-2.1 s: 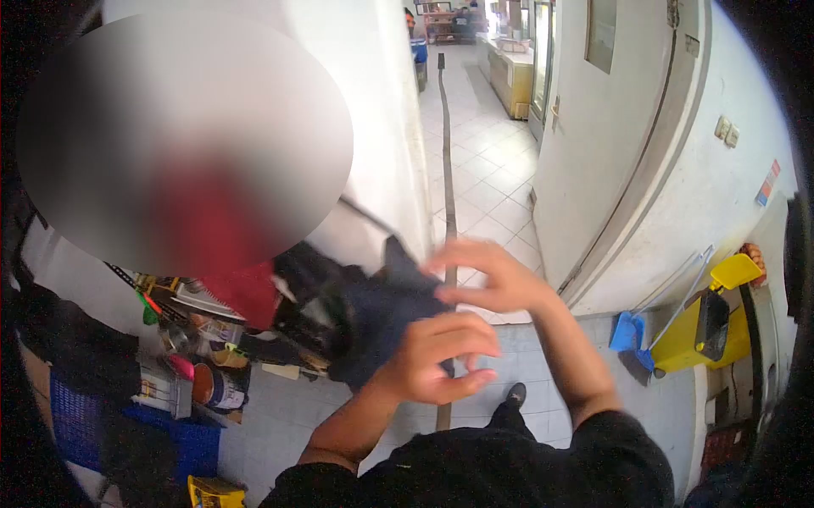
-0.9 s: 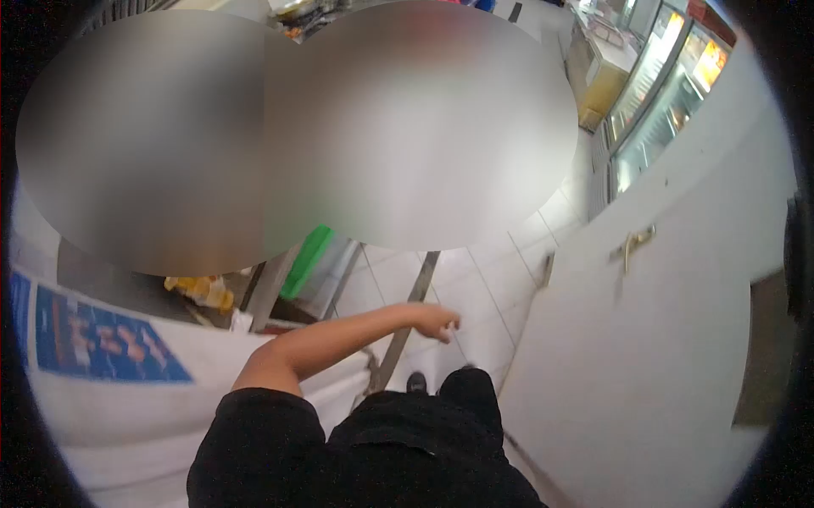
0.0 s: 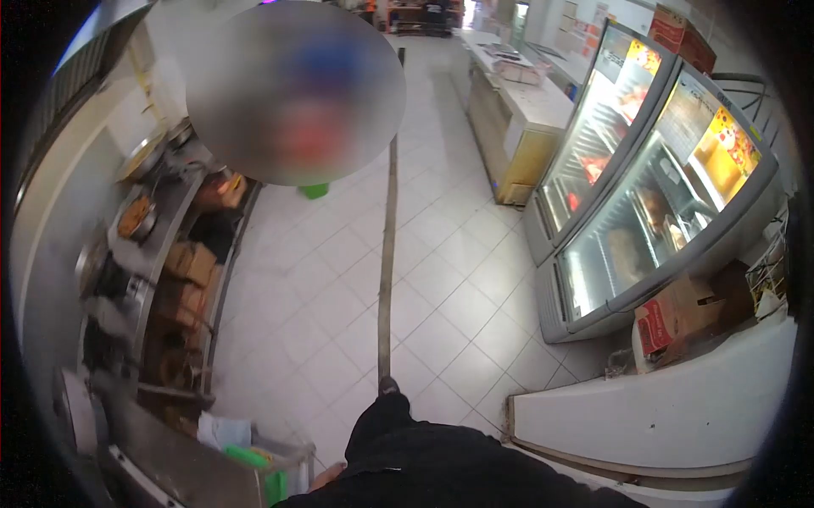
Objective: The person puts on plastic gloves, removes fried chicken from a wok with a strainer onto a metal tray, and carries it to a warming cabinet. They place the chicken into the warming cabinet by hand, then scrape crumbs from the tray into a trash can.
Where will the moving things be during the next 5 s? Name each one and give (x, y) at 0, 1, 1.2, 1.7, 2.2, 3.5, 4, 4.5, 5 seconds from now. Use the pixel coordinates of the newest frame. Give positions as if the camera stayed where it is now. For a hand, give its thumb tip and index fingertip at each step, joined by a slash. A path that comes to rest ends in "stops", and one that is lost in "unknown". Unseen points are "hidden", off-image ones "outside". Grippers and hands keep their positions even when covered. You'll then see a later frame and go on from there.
left hand: (349, 470)/(346, 470) (337, 227)/(335, 234) (350, 192)/(348, 200) (387, 136)/(384, 144) (424, 94)/(423, 98) (483, 38)/(480, 37) (455, 41)/(458, 44) (426, 52)/(425, 53) (389, 70)/(386, 68)
right hand: (486, 416)/(484, 422) (449, 149)/(449, 156) (446, 145)/(447, 152) (458, 125)/(457, 133) (482, 114)/(482, 122) (490, 34)/(492, 36) (471, 37)/(471, 38) (426, 52)/(423, 50) (395, 62)/(393, 61)

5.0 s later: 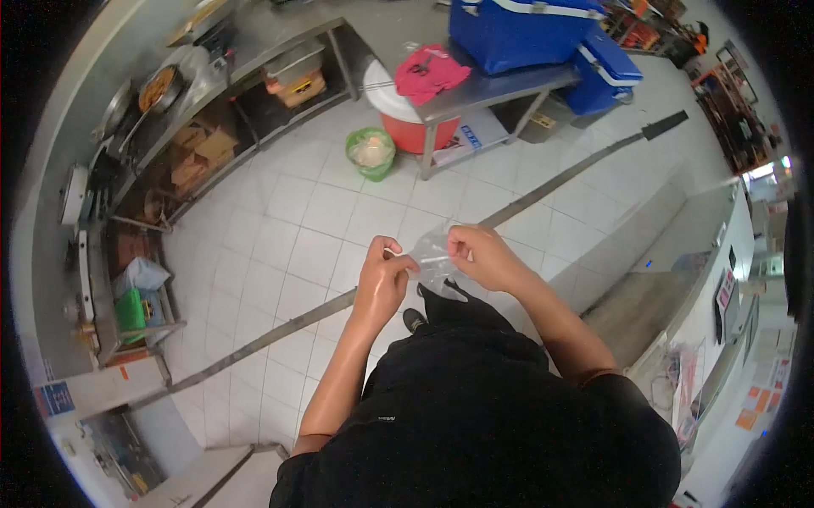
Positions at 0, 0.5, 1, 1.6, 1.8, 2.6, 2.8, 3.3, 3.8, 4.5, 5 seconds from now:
rectangular metal tray: outside outside outside outside outside outside outside outside outside outside (304, 18)
left hand: (402, 269)/(408, 256) (356, 136)/(355, 132) (311, 95)/(309, 97) (225, 96)/(223, 99) (224, 88)/(222, 91) (229, 33)/(225, 33) (224, 28)/(222, 28) (222, 16)/(222, 16) (249, 1)/(250, 1) (250, 22)/(249, 23) (214, 103)/(215, 106)
right hand: (456, 262)/(459, 252) (359, 127)/(351, 130) (312, 82)/(305, 88) (221, 124)/(222, 120) (214, 117)/(215, 111) (227, 26)/(223, 36) (226, 21)/(224, 29) (232, 6)/(226, 15) outside (375, 7)/(376, 10) (333, 28)/(336, 27)

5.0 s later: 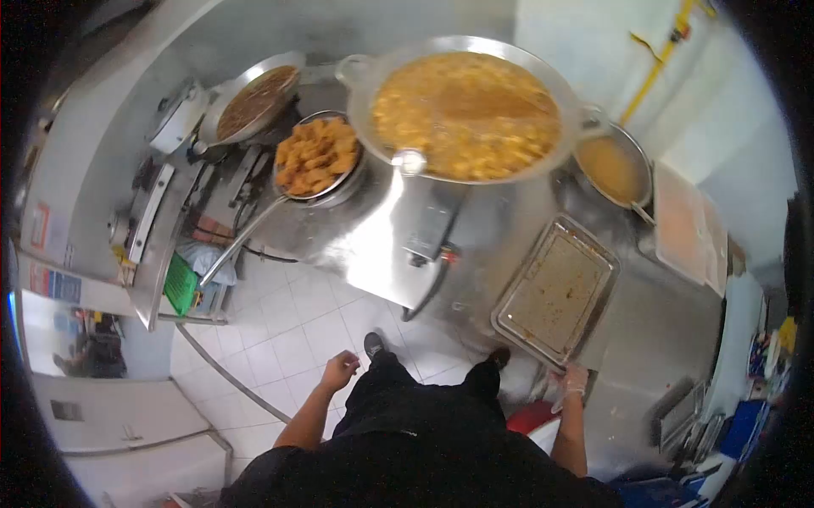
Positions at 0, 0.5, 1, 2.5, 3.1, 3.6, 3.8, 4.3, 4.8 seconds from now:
rectangular metal tray: (556, 291) (475, 301) (475, 301) (623, 346) (662, 361) (657, 352) stops
large long-handled mesh strainer: (317, 156) (317, 156) (318, 164) (645, 366) (675, 363) (701, 409) (711, 383) (480, 5) (280, 134)
left hand: (357, 362)/(356, 360) (268, 373)/(270, 373) (269, 381)/(271, 381) (570, 375)/(578, 355) (629, 391)/(634, 375) (529, 380)/(531, 369) (498, 386)/(497, 374) (355, 401)/(362, 391) (209, 297)/(205, 291)
right hand: (557, 364)/(562, 356) (347, 305)/(343, 307) (259, 220)/(259, 226) (596, 455)/(593, 454) (640, 427)/(642, 426) (656, 464)/(650, 473) (655, 455)/(653, 460) (370, 289)/(355, 268) (314, 216)/(314, 221)

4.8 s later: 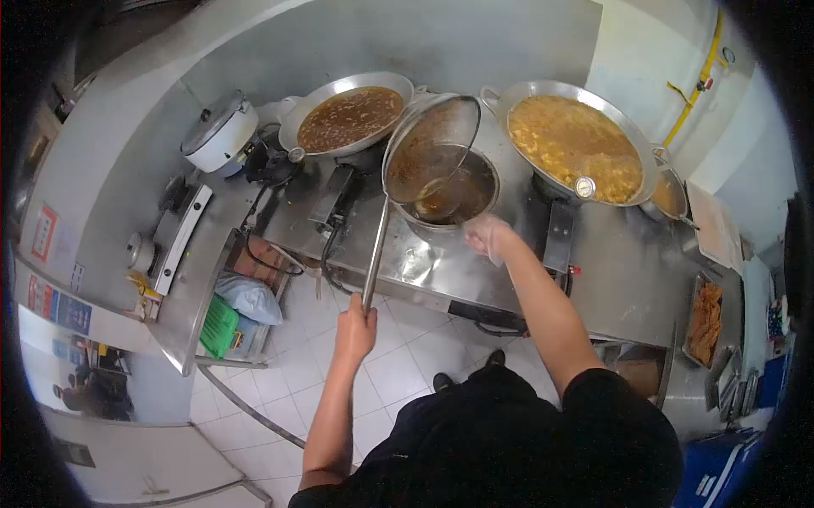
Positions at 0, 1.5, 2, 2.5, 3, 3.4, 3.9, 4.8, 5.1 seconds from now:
large long-handled mesh strainer: (431, 150) (448, 176) (454, 158) stops
small mesh skimmer: (438, 199) (448, 68) (385, 101) (347, 142) (323, 117) (348, 116) (357, 112) (440, 155) (461, 92)
left hand: (375, 309)/(367, 302) (403, 258)/(401, 264) (317, 204)/(332, 211) (278, 345)/(281, 348) (278, 317)/(280, 319) (293, 331)/(296, 333) (297, 345)/(300, 346) (287, 149)/(250, 151) (288, 149)/(256, 149)
right hand: (470, 228)/(466, 234) (518, 109)/(508, 102) (382, 122)/(382, 122) (331, 148)/(331, 146) (320, 135)/(322, 136) (353, 135)/(357, 135) (371, 132)/(374, 130) (462, 214)/(458, 189) (429, 189)/(434, 160)

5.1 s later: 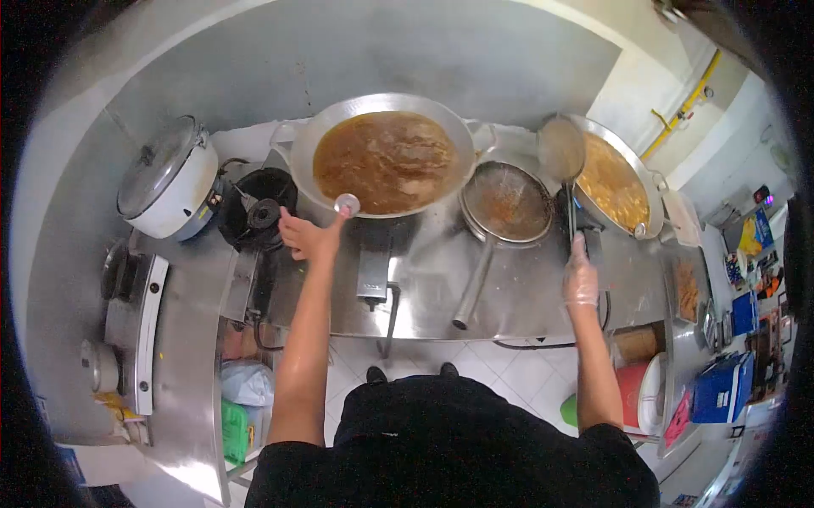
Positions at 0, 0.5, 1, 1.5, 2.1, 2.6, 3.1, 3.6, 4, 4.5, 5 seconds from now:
small mesh skimmer: (561, 149) (421, 153) (313, 160) (344, 148) (544, 128) (635, 139) (642, 196) (593, 167) (599, 146) (621, 170) (558, 206)
left hand: (344, 211)/(281, 212) (297, 353)/(280, 339) (304, 430)/(294, 429) (283, 388)/(282, 389) (329, 403)/(325, 397) (401, 393)/(397, 390) (399, 403)/(393, 404) (413, 420)/(411, 422) (406, 414)/(398, 415) (394, 413)/(388, 408) (390, 395)/(393, 393)
right hand: (573, 263)/(574, 233) (457, 201)/(457, 195) (355, 208)/(351, 199) (404, 205)/(402, 192) (574, 239)/(575, 215) (671, 216)/(668, 207) (660, 228)/(659, 227) (631, 202)/(624, 195) (648, 206)/(643, 191) (660, 231)/(656, 221) (588, 276)/(586, 258)

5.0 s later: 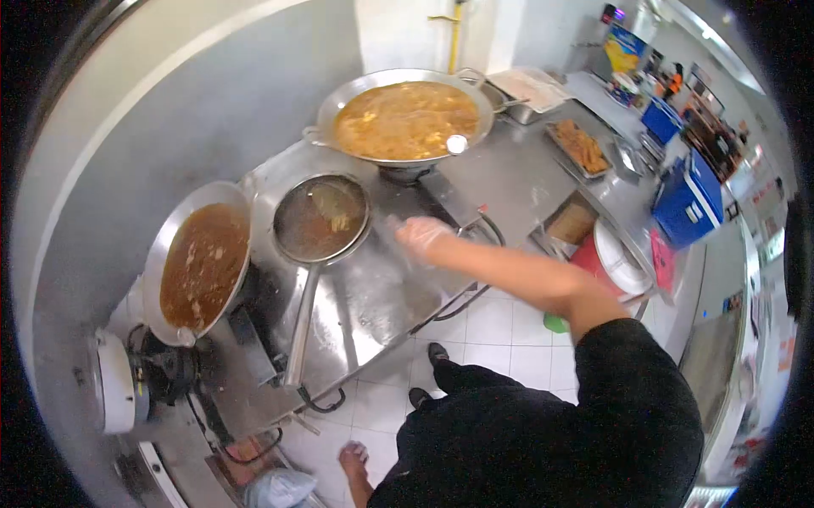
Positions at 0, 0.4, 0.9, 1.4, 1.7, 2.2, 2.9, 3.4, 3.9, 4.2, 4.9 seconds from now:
rectangular metal tray: (579, 149) (579, 149) (579, 149) (579, 149) (579, 149) (579, 149) (579, 149) (582, 158) (616, 223) (671, 267) (737, 330)
large long-handled mesh strainer: (320, 218) (322, 219) (322, 206) (314, 207) (334, 214) (299, 186) (316, 169) hidden hidden hidden hidden
small mesh skimmer: (333, 203) (331, 204) (343, 191) (347, 182) (362, 216) (346, 164) hidden hidden hidden hidden hidden
left hand: (347, 443)/(350, 439) (315, 340)/(326, 333) (349, 372)/(329, 351) (410, 348)/(394, 342) (392, 294)/(405, 290) (329, 228)/(341, 227) (318, 221)/(343, 219) (521, 288)/(515, 290) (546, 314)/(536, 315) (594, 326)/(588, 325) (669, 333)/(663, 337)
right hand: (410, 242)/(399, 226) (381, 248)/(374, 242) (421, 220)/(409, 210) (413, 227)/(400, 221) (384, 226)/(375, 248) (517, 286)/(505, 275) (599, 217)/(595, 223) (592, 191)/(591, 194) (622, 271)/(622, 271) (669, 326)/(672, 327) (723, 370)/(724, 371)

